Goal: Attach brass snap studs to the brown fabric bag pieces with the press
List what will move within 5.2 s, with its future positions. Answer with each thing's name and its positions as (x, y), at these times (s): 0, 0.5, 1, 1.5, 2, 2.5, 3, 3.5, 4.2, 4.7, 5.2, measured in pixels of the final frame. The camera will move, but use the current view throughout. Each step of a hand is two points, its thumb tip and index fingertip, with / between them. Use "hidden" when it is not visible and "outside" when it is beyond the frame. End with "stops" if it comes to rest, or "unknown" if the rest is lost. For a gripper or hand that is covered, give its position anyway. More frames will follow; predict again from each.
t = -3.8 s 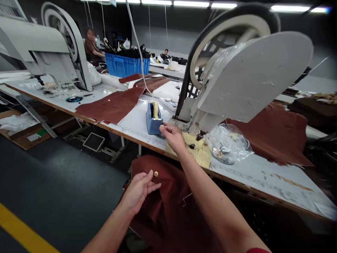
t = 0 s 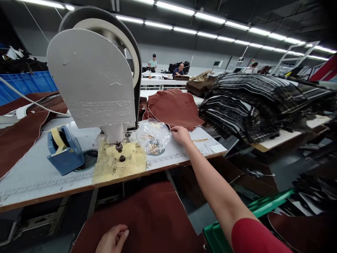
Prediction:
brown fabric bag piece: (142, 221) (149, 245) (150, 247) outside outside outside (137, 246) outside outside outside outside
brass snap stud: hidden hidden hidden hidden hidden hidden (120, 213) (118, 234) stops
left hand: (128, 225)/(130, 227) (137, 209)/(137, 203) (131, 210)/(128, 213) (124, 216)/(122, 226) (126, 238)/(128, 235) outside (120, 220)/(120, 211) (118, 241)/(117, 218) (121, 237)/(121, 214) (120, 238)/(120, 215) (121, 238)/(119, 216)
right hand: (172, 131)/(170, 130) (167, 134)/(167, 133) (169, 145)/(170, 144) (128, 227)/(126, 228) (128, 237)/(126, 225) outside (125, 218)/(118, 207) (121, 239)/(115, 217) (122, 244)/(115, 214) (124, 239)/(113, 214) (121, 240)/(111, 218)

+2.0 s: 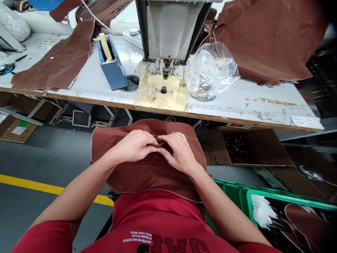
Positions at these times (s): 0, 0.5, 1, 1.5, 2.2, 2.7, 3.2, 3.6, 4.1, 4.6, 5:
brown fabric bag piece: (150, 165) (149, 160) (158, 159) (157, 174) (156, 176) (155, 175) (155, 174) (155, 176) (155, 177) (156, 178) (140, 161)
brass snap stud: hidden hidden (160, 129) (159, 140) (160, 141) (159, 140) (158, 141) (158, 143) (158, 144) (157, 145) (135, 125)
left hand: (157, 148)/(158, 149) (151, 162)/(158, 160) (159, 133)/(159, 128) (159, 143)/(158, 130) (161, 142)/(160, 130) (160, 143)/(159, 130) (159, 143)/(158, 131) (159, 145)/(158, 134) (160, 145)/(159, 135) (154, 149)/(156, 137) (135, 127)/(131, 128)
right hand: (159, 149)/(158, 142) (165, 163)/(160, 163) (164, 134)/(158, 124) (162, 143)/(156, 129) (162, 146)/(155, 127) (162, 145)/(153, 127) (160, 144)/(152, 129) (159, 146)/(152, 132) (160, 147)/(152, 131) (162, 148)/(153, 130) (155, 136)/(155, 119)

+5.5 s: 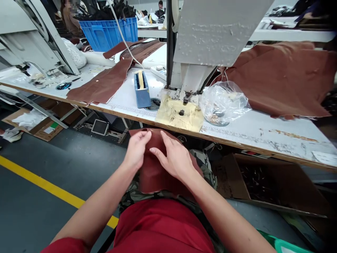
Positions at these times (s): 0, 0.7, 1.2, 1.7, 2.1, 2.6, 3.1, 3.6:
brown fabric bag piece: (157, 169) (172, 177) (182, 149) (179, 150) (178, 146) (170, 161) (166, 156) (165, 159)
brass snap stud: (149, 131) hidden hidden hidden hidden hidden (148, 141) (147, 143)
left hand: (153, 130)/(153, 135) (164, 143)/(164, 147) (180, 109)/(176, 113) (180, 108)/(177, 112) (180, 108)/(178, 110) (157, 136)/(158, 141) (148, 138)/(151, 141) (147, 141)/(150, 142)
right hand: (151, 149)/(161, 131) (174, 145)/(172, 144) (188, 108)/(186, 112) (188, 107)/(185, 112) (189, 107)/(186, 111) (154, 118)/(151, 121) (141, 85)/(142, 86) (140, 89)/(143, 94)

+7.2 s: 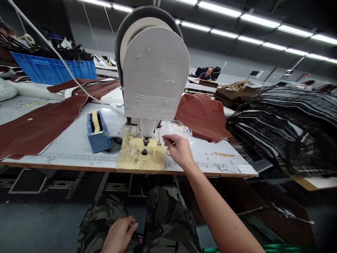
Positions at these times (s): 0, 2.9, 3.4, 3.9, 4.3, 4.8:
right hand: (164, 140)/(161, 138) (197, 145)/(191, 141) (191, 140)/(188, 140) (170, 193)/(167, 192) (143, 252)/outside (121, 238)/(121, 237)

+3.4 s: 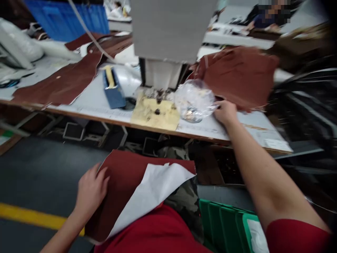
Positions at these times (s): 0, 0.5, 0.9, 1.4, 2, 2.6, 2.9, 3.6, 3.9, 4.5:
brown fabric bag piece with white lining: (136, 191) (135, 190) (128, 183) (125, 186) (121, 185) (143, 170) (143, 170) (144, 169) (129, 191) (129, 235)
brass snap stud: hidden hidden hidden hidden hidden hidden hidden hidden (140, 157) (141, 182)
left hand: (109, 180)/(112, 171) (145, 171)/(145, 170) (133, 169)/(135, 171) (131, 158)/(130, 165) (133, 170)/(132, 171) (131, 188)/(136, 184) (132, 191)/(136, 188) (130, 181)/(140, 176) (138, 159)/(145, 147) (142, 186)/(148, 160)
right hand: (213, 107)/(210, 107) (178, 146)/(175, 145) (150, 183)/(147, 184) (133, 168)/(133, 168) (133, 170)/(132, 160) (145, 184)/(142, 183) (146, 186)/(142, 185) (144, 179)/(143, 177) (143, 161)/(140, 156) (144, 185)/(138, 168)

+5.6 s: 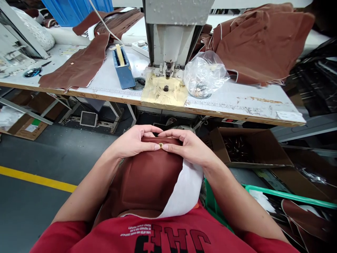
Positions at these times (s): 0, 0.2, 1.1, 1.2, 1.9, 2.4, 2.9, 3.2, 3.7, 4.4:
brown fabric bag piece with white lining: (154, 179) (154, 178) (152, 175) (152, 174) (140, 145) (149, 143) (156, 124) (169, 111) (169, 109) (162, 119)
brass snap stud: (161, 145) (161, 145) (160, 144) (159, 143) (134, 116) hidden hidden hidden hidden hidden
left hand: (162, 147)/(164, 135) (161, 147)/(163, 135) (156, 148)/(160, 134) (155, 147)/(159, 134) (136, 118)/(132, 122) (150, 142)/(153, 138) (155, 105)/(152, 113) (162, 83)/(160, 90) (163, 83)/(160, 88) (154, 105)/(154, 112)
right hand: (163, 147)/(157, 137) (164, 148)/(157, 137) (167, 146)/(159, 134) (167, 145)/(158, 133) (149, 130)/(150, 117) (155, 130)/(154, 132) (164, 105)/(164, 111) (170, 81)/(169, 89) (171, 81)/(170, 88) (157, 107)/(154, 110)

